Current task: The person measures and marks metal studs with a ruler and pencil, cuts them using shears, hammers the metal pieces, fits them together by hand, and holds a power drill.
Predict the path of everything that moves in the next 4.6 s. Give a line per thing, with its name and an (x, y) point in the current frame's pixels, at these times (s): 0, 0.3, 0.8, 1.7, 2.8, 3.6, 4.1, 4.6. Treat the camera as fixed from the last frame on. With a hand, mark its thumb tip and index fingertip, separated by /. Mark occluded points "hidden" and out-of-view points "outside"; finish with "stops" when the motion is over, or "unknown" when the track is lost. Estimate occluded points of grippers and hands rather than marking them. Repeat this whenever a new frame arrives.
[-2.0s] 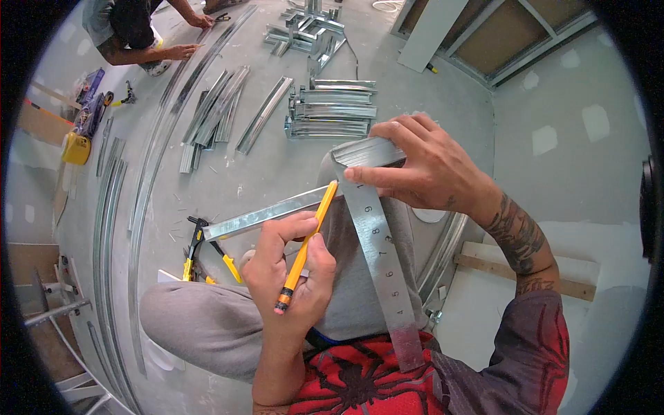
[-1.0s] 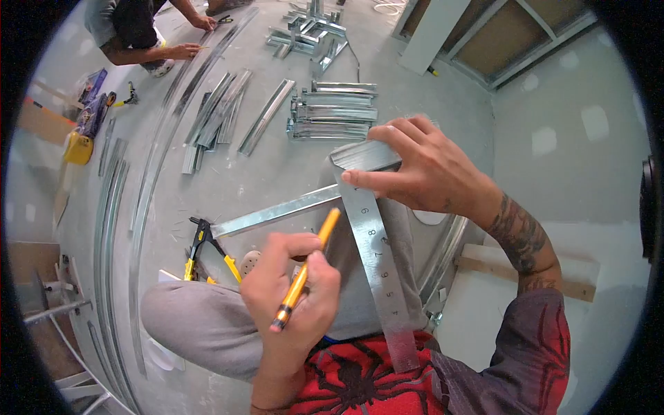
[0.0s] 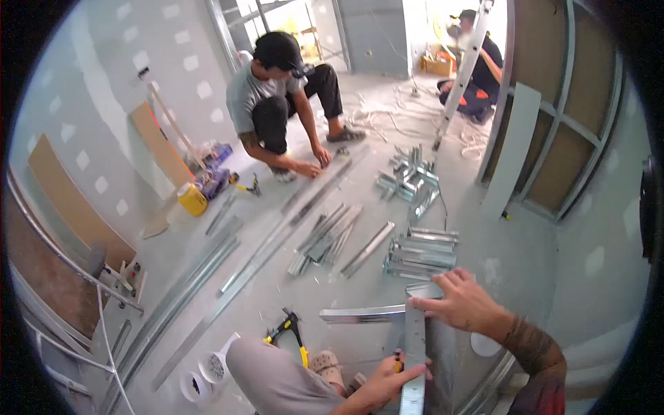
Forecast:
yellow pencil: (397, 363) (337, 353) (158, 375) (237, 405) hidden hidden hidden hidden
steel try square ruler: (415, 348) (375, 329) (139, 342) (234, 397) (238, 403) stops
short metal stud: (384, 313) (401, 285) (373, 280) (342, 262) (334, 236) (338, 199) (388, 209) (387, 201)
yellow-handled tin snips: (273, 353) (273, 353) (273, 353) (273, 353) (261, 347) (198, 314) (335, 279) (345, 281)
left hand: (422, 365)/(428, 364) (363, 353)/(369, 351) (164, 365)/(172, 363) (242, 408)/(238, 402) (279, 365)/(253, 361) (205, 330)/(213, 322) (349, 311)/(348, 285) (352, 307)/(351, 288)
right hand: (434, 314)/(412, 305) (431, 311)/(411, 296) (420, 319)/(411, 292) (393, 275)/(378, 245) (362, 261)/(355, 230) (343, 218)/(349, 197) (389, 220)/(398, 208) (390, 217)/(398, 196)

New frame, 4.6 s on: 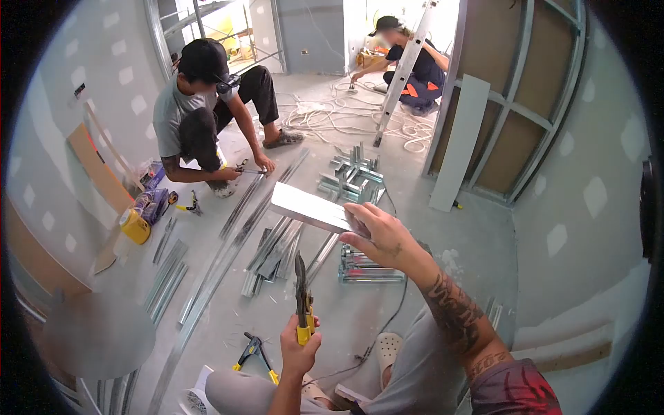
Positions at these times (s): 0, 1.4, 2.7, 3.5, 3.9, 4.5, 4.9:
short metal stud: (337, 219) (344, 259) (332, 259) (314, 264) (309, 267) (317, 263) (250, 275)
yellow-handled tin snips: (304, 306) (312, 309) (315, 306) (305, 307) (300, 308) (262, 309) (237, 314)
left hand: (318, 334)/(312, 314) (324, 340)/(308, 304) (314, 337)/(307, 306) (307, 328)/(298, 322) (305, 329)/(294, 322) (272, 334)/(295, 310) (286, 332)/(273, 314)
right hand: (342, 238)/(349, 211) (330, 277)/(338, 248) (325, 274)/(341, 254) (313, 282)/(328, 268) (310, 284)/(328, 272) (318, 288)/(297, 291) (288, 324)/(289, 303)

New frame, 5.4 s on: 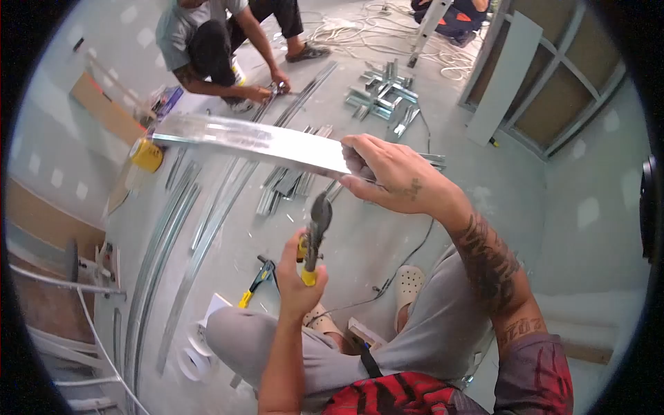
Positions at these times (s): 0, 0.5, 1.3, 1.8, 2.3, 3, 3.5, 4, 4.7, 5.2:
short metal stud: (290, 148) (301, 168) (285, 173) (286, 167) (278, 164) (270, 162) (269, 92) (193, 102) (247, 137) (266, 116)
yellow-handled tin snips: (313, 241) (339, 235) (343, 232) (340, 230) (334, 232) (329, 229) (329, 224) outside (281, 390) (282, 387)
left hand: (318, 269)/(303, 231) (346, 272)/(337, 233) (355, 280)/(342, 236) (342, 273)/(328, 225) (330, 271)/(324, 230) (339, 257)/(324, 251) (328, 254)/(310, 230) outside/(160, 412) (300, 389)/(263, 393) (298, 391)/(267, 397)
right hand: (348, 178)/(351, 143) (376, 189)/(365, 149) (356, 196)/(357, 154) (355, 189)/(358, 156) (350, 191)/(353, 157) (341, 189)/(349, 159) (353, 156)/(350, 150) (135, 178)/(133, 148) (232, 190)/(213, 196) (245, 183)/(222, 181)

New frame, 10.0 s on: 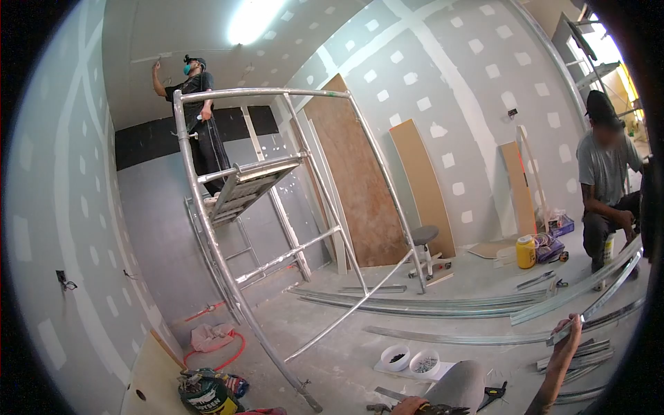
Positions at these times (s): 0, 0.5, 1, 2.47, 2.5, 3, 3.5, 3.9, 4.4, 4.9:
short metal stud: (601, 301) (601, 301) (600, 300) hidden hidden hidden (575, 306) (567, 301) (547, 300) (547, 303)

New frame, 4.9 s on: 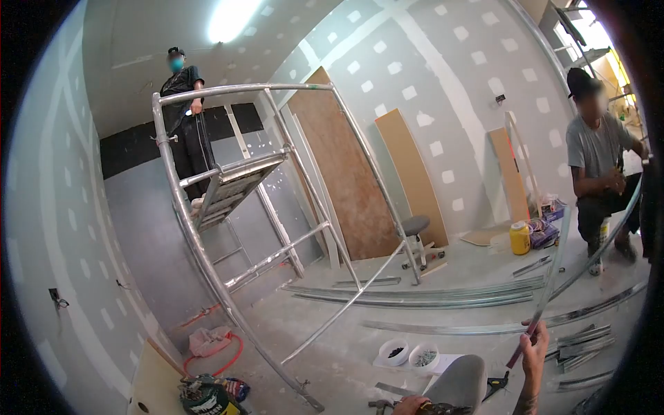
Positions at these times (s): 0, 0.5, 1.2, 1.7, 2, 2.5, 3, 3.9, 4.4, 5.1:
short metal stud: (546, 293) (561, 337) (557, 349) (527, 406) outside stops
yellow-handled tin snips: (442, 410) (442, 410) (434, 412) (431, 408) (434, 404) (397, 370) (392, 382) (409, 382) (418, 381) (418, 381)
wooden-handled claw hammer: (381, 407) (381, 407) (381, 407) (381, 407) (381, 407) (381, 407) (381, 407) (381, 407) (394, 406) (411, 404)
left hand: outside/(429, 399) outside/(430, 401) outside/(429, 401) outside/(422, 399) outside/(424, 397) (386, 391)/(389, 386) (391, 396)/(392, 394) outside unknown
right hand: (521, 337)/(527, 327) (527, 332)/(538, 318) (522, 340)/(537, 324) (530, 378)/(527, 379) (517, 382)/(511, 391) (543, 408)/(547, 408) outside outside unknown

